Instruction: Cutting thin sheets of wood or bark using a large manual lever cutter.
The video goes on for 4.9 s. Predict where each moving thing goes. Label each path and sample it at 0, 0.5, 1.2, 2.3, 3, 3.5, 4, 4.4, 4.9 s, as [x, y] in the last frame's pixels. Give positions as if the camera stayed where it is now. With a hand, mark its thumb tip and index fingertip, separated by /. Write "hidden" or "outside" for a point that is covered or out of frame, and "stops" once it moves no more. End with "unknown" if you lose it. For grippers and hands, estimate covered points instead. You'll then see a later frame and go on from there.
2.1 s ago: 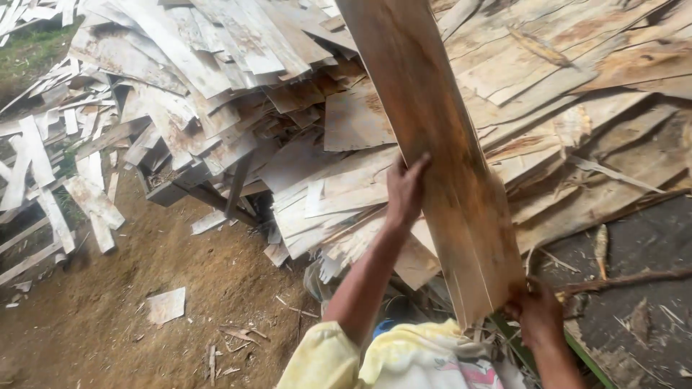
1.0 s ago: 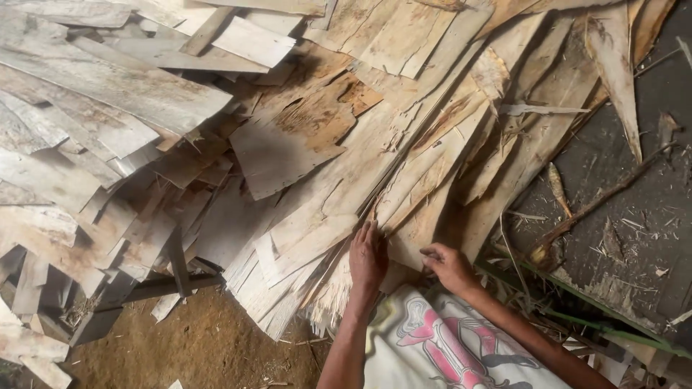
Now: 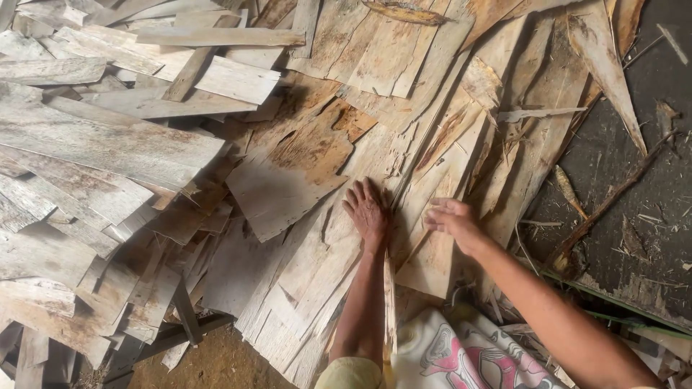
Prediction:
large dark-stained veneer sheets: [384, 43] [384, 43] outside outside outside outside outside [419, 55] [419, 55]
large ragged orange veneer sheet: [292, 157] [292, 157] [292, 157] [292, 157] [292, 157] [292, 157] [292, 157] [292, 157] [322, 97]
left hand: [384, 190]/[363, 178] [383, 194]/[360, 183] [384, 203]/[360, 194] [386, 194]/[364, 182] [382, 192]/[360, 181] [380, 187]/[358, 178] [382, 179]/[360, 169] [329, 193]/[308, 193] [280, 225]/[277, 225]
right hand: [429, 211]/[428, 203] [409, 105]/[426, 104] [402, 88]/[413, 95] [422, 80]/[433, 85] outside [480, 25]/[488, 18] unknown

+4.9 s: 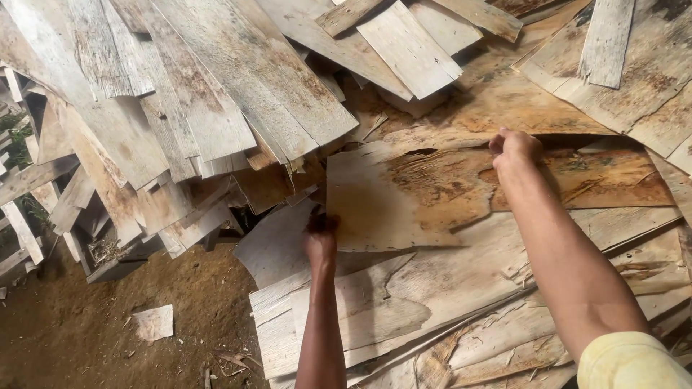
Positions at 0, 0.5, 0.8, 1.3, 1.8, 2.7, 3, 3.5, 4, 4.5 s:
large ragged orange veneer sheet: [487, 119] [517, 176] [533, 182] [590, 233] [625, 300] [610, 366] [580, 375] outside outside [618, 313]
dimpled veneer piece: hidden hidden hidden hidden [501, 314] [501, 314] [501, 314] [483, 177] [495, 169] outside
left hand: [335, 219]/[332, 215] [407, 296]/[401, 290] [424, 333]/[422, 323] outside [391, 284]/[385, 260] [370, 358]/[375, 357] outside/[360, 381] [402, 234]/[372, 214] [406, 222]/[398, 227] [423, 368]/[413, 376]
right hand: [507, 128]/[508, 130] [554, 186]/[559, 187] [559, 189]/[564, 190] [656, 238]/[665, 243] [684, 345]/outside [495, 293]/[524, 258] [384, 285]/[400, 252] [446, 357]/[465, 342] [418, 341]/[444, 330] [533, 313]/[512, 281]

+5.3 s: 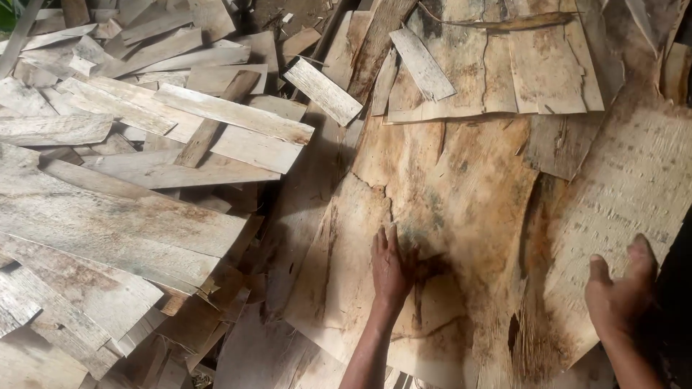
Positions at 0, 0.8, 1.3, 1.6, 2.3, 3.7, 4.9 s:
large dark-stained veneer sheets: [497, 49] [494, 29] [503, 15] [515, 9] [517, 53] hidden [520, 132]
dimpled veneer piece: [622, 205] [671, 179] stops
long narrow veneer strip: [381, 38] [381, 38] [381, 38] [381, 38] [381, 38] [381, 38] [319, 20]
left hand: [416, 243]/[391, 224] [429, 224]/[397, 204] [427, 220]/[396, 199] [429, 220]/[398, 200] [426, 218]/[396, 199] [362, 241]/[355, 230] [386, 202]/[357, 185]
right hand: [587, 252]/[626, 235] [493, 53]/[492, 54] [498, 66]/[506, 63] [491, 75]/[496, 75] [547, 155]/[554, 177] unknown

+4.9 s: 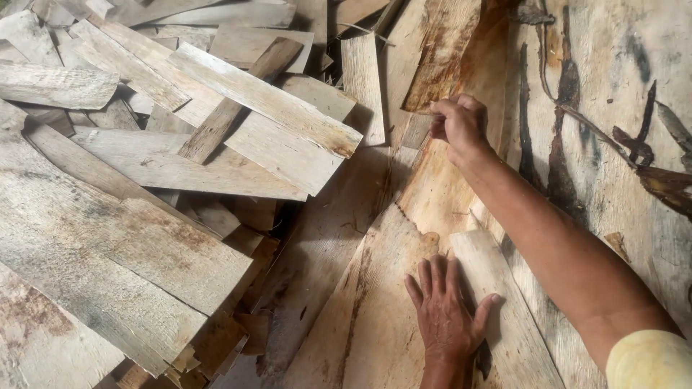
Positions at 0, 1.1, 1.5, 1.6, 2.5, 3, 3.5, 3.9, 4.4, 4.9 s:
long narrow veneer strip: [449, 38] outside outside outside hidden hidden hidden hidden hidden hidden
left hand: [501, 294]/[448, 257] outside outside outside unknown

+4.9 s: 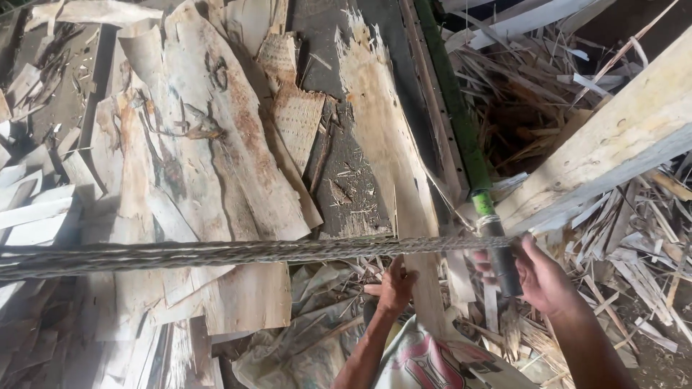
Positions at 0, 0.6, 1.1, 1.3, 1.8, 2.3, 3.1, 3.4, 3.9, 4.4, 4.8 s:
long narrow veneer strip: [400, 168] [396, 151] [395, 141] [391, 134] [374, 139] [365, 137] [383, 143] [377, 143] [386, 144] [398, 141] [403, 141]
green cutter lever with blade: [456, 119] [423, 119] [414, 118] [420, 132] [428, 131] [427, 127] [419, 126] [423, 126] [427, 127] [425, 130] [433, 159]
left hand: [415, 273]/[411, 262] [408, 255]/[398, 232] [409, 228]/[404, 210] [407, 220]/[403, 203] [383, 225]/[378, 208] [385, 243]/[372, 212] [393, 261]/[385, 247] [391, 245]/[385, 233] [405, 248]/[403, 234] [419, 234]/[409, 221] [418, 227]/[412, 214]
right hand: [523, 237]/[486, 242] [458, 259]/[469, 234] [460, 259]/[469, 231] [458, 266]/[473, 240] [458, 263]/[471, 238] [456, 264]/[472, 243] [458, 266]/[471, 241] [468, 265]/[475, 240] [470, 262]/[480, 238] [467, 254]/[477, 236] [463, 275]/[475, 259]

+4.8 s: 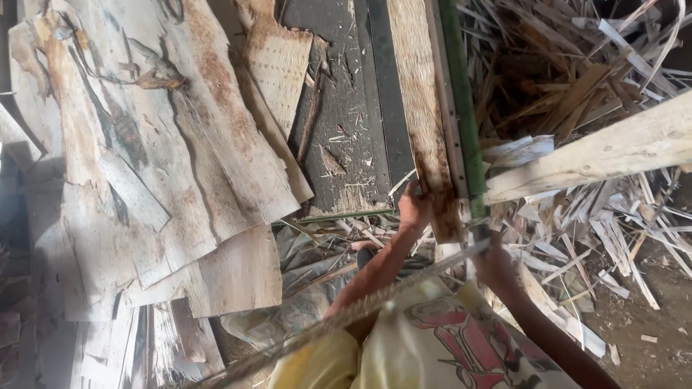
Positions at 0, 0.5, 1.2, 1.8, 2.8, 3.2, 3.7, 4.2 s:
long narrow veneer strip: [422, 97] [385, 116] [341, 140] [274, 194] [257, 119] [265, 121] [281, 123] [257, 162]
green cutter lever with blade: [460, 124] [468, 103] [479, 102] [477, 100] [456, 117] [454, 104] [462, 91] [458, 82]
left hand: [431, 199]/[424, 184] [370, 242]/[365, 221] [336, 217]/[351, 215] [223, 260]/[232, 248] [234, 125]/[230, 128] [242, 152]/[246, 163] [223, 164]/[222, 166] [167, 202]/[175, 200]
right hand: [475, 252]/[488, 235] [494, 263]/[506, 235] [493, 256]/[507, 240] [495, 255]/[511, 234] [475, 257]/[488, 241] [477, 254]/[490, 242] [489, 238]/[488, 230] [514, 239]/[491, 220]

